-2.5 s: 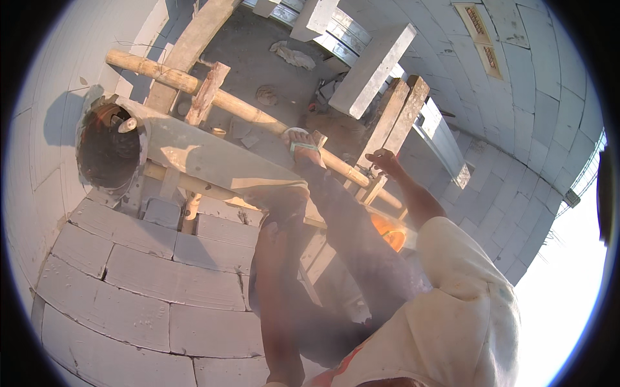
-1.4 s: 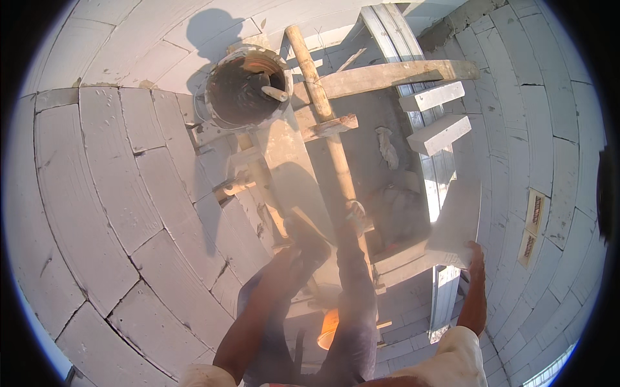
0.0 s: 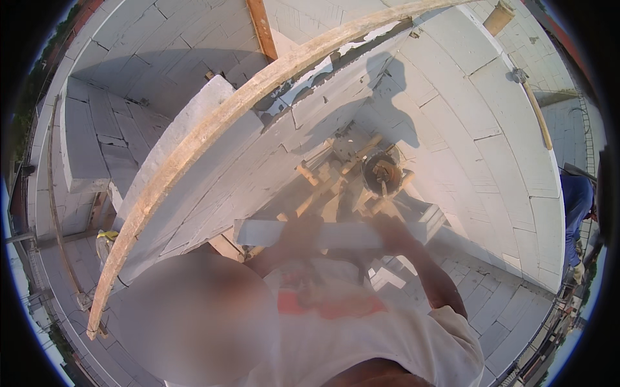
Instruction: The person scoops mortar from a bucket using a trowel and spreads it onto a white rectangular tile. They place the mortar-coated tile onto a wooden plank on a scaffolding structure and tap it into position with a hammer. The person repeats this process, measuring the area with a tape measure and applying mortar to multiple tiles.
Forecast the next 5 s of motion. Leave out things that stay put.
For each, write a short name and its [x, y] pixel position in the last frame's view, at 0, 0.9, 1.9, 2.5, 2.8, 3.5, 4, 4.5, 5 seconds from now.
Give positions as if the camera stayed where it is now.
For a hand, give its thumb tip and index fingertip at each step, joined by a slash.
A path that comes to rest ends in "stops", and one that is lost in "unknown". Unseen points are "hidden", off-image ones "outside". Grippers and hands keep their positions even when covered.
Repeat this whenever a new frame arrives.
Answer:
long white block: [315, 235] [343, 211] outside [304, 13] [301, 29] [327, 29] [314, 35] [313, 30] [313, 30]
left hand: [309, 243]/[319, 222] [336, 246]/[315, 194] outside outside [326, 27]/outside [332, 44]/[308, 17] [324, 44]/[302, 13] [358, 15]/outside [269, 147]/[240, 130]
right hand: [378, 249]/[362, 221] [389, 191]/[349, 168] unknown

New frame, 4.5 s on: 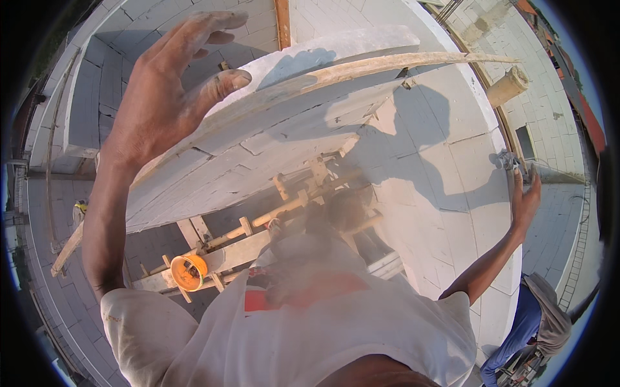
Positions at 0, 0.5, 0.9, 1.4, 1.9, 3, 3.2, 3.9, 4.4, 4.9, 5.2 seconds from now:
long white block: [320, 56] [320, 56] [320, 56] [320, 56] [320, 56] [297, 70] [296, 72] [286, 73] [259, 89] stops
claw hammer with wooden handle: [516, 176] [511, 183] [413, 178] [224, 97] [246, 51] [390, 26] [394, 30] [356, 31] [294, 9] [191, 45] [161, 66]
left hand: [243, 98]/[231, 34] [203, 178]/[181, 161] [201, 144]/[164, 116] [198, 127]/[187, 97] [200, 131]/[185, 98] [271, 101]/[268, 55] [264, 99]/[266, 56] [274, 95]/[268, 53] [225, 123]/[197, 84] [200, 147]/[180, 106] [197, 149]/[180, 107]
right hand: [519, 170]/[534, 166] [513, 197]/[527, 202] [429, 182]/[430, 179] [328, 123]/[335, 77] [321, 57]/[308, 25] [420, 71]/[425, 45] [419, 69]/[426, 44] [411, 77]/[405, 42] [398, 63]/[397, 29] [348, 70]/[327, 25] [323, 66]/[276, 40]

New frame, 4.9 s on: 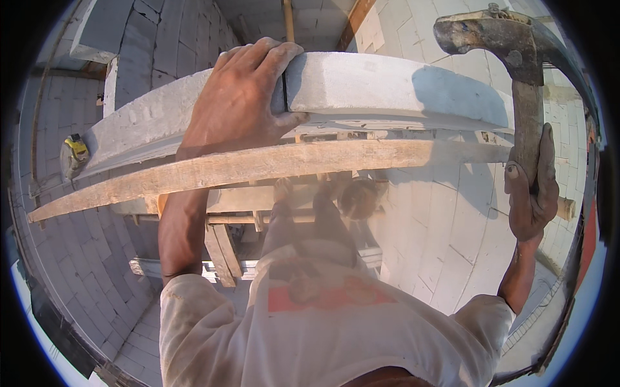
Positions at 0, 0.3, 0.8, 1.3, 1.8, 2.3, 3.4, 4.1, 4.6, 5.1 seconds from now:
long white block: [397, 87] [397, 87] [397, 87] [397, 87] [448, 95] [444, 85] [423, 98] stops
claw hammer with wooden handle: [526, 92] [502, 83] [494, 87] [582, 177] [559, 145] [524, 126] [521, 253] [519, 260] [518, 265] hidden
left hand: [294, 117]/[294, 48] [290, 119]/[296, 50] [281, 119]/[290, 55] [271, 133]/[264, 57] [402, 130]/[415, 68] [397, 98]/[428, 63] [373, 174]/[400, 152] [296, 230]/[282, 217] [256, 220]/[251, 202] [236, 192]/[239, 180]
right hand: [514, 167]/[533, 123] [504, 150]/[505, 104] [509, 148]/[508, 102] [551, 197]/[576, 189] [537, 191]/[551, 178] [518, 177]/[527, 161] [510, 277]/[518, 268] [374, 205]/[369, 191] [361, 217]/[364, 206] [285, 272]/[290, 269]

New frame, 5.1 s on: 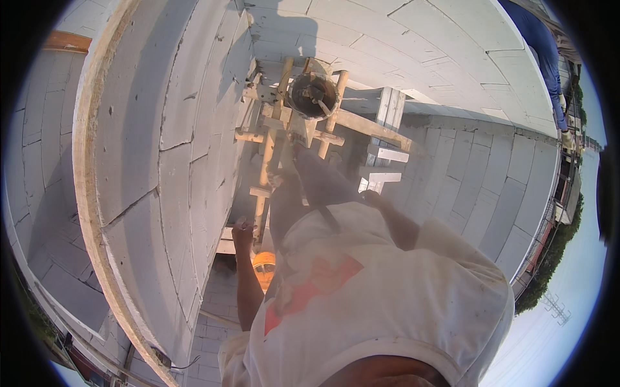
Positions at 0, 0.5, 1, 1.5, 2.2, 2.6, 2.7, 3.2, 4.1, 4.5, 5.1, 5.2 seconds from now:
short white block: [382, 175] [382, 175] [382, 175] [382, 175] [380, 173] [381, 175] [380, 174] [358, 176] [306, 134] stops
trowel with wooden handle: [319, 101] [319, 101] [319, 101] [319, 101] [319, 101] [319, 101] [319, 101] [319, 101] [319, 101] [319, 101] [320, 90] [327, 85]
left hand: [252, 224]/[245, 216] [260, 198]/[255, 190] [265, 200]/[254, 195] [270, 164]/[265, 154] [258, 126]/[254, 119] [250, 122]/[246, 118] [250, 122]/[246, 117] [266, 122]/[265, 115] [282, 124]/[280, 124] [281, 103]/[278, 104] [310, 78]/[308, 72] [319, 81]/[316, 74]
right hand: [356, 203]/[357, 195] [351, 189]/[350, 179] [321, 232]/[330, 225] [357, 181]/[362, 191] [370, 173]/[375, 187] [372, 174]/[372, 182] [372, 174]/[372, 179] [370, 188]/[371, 191] [331, 147]/[329, 130] [326, 119]/[329, 112] [338, 99]/[333, 90] [341, 97]/[336, 87]

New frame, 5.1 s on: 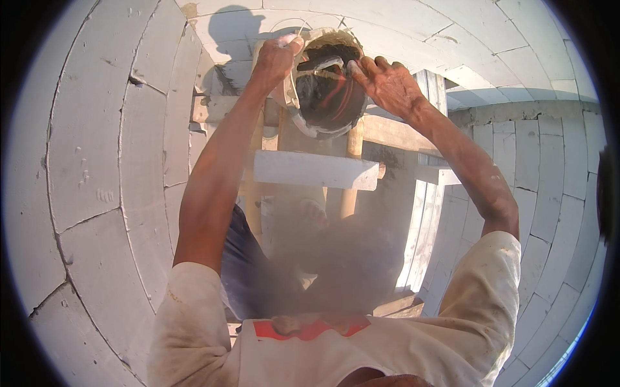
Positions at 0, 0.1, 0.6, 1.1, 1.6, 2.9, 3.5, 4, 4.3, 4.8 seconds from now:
trowel with wooden handle: [327, 66] [338, 55] [325, 128] [330, 122] [307, 171] [360, 182] [304, 203] [301, 201] [323, 197] [352, 117]
mortar-caked bucket: [326, 83] [333, 87] [336, 88] [300, 81] [299, 86] [308, 94] [310, 99] [309, 103] [307, 104] [319, 94]
left hand: [300, 42]/[293, 39] [320, 46]/[311, 38] [313, 44]/[313, 44] [239, 58]/[246, 62] [242, 62]/[239, 63] [252, 57]/[255, 57] [256, 55]/[257, 51] [259, 58]/[259, 57] [261, 57]/[259, 62] [280, 51]/[279, 47]
right hand: [370, 80]/[356, 61] [373, 76]/[359, 55] [340, 139]/[335, 128] [366, 171]/[357, 158] [352, 208]/[343, 182] [369, 221]/[371, 218] [334, 222]/[342, 216] [332, 230]/[338, 221] [342, 235]/[347, 228] [372, 167]/[377, 154]

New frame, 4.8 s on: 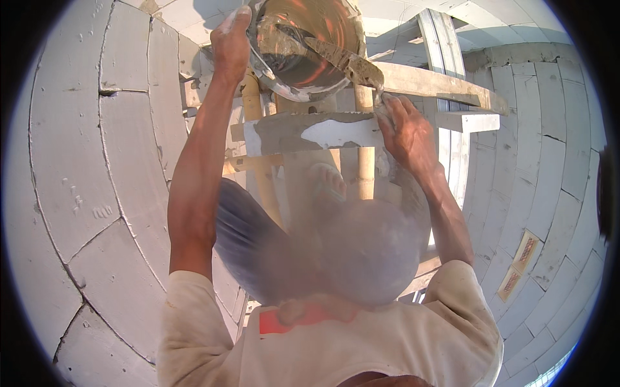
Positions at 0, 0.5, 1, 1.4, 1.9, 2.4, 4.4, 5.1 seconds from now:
trowel with wooden handle: [349, 65] [300, 60] [317, 64] [399, 158] [331, 166] [287, 166] [292, 51] [329, 25]
mortar-caked bucket: [305, 46] [307, 42] [310, 44] [305, 48] [307, 58] [308, 62] [315, 26] [302, 20]
left hand: [246, 12]/[247, 10] [255, 5]/[257, 2] [256, 1]/[254, 0] [249, 1]/outside outside [245, 11]/[248, 7] outside/[274, 1] [234, 8]/[247, 6]
right hand: [383, 120]/[386, 103] [327, 79]/[323, 77] [354, 103]/[353, 93] [387, 201]/[399, 189] [352, 210]/[356, 190] [335, 195]/[323, 167] [306, 79]/[310, 71] [360, 67]/[358, 70]

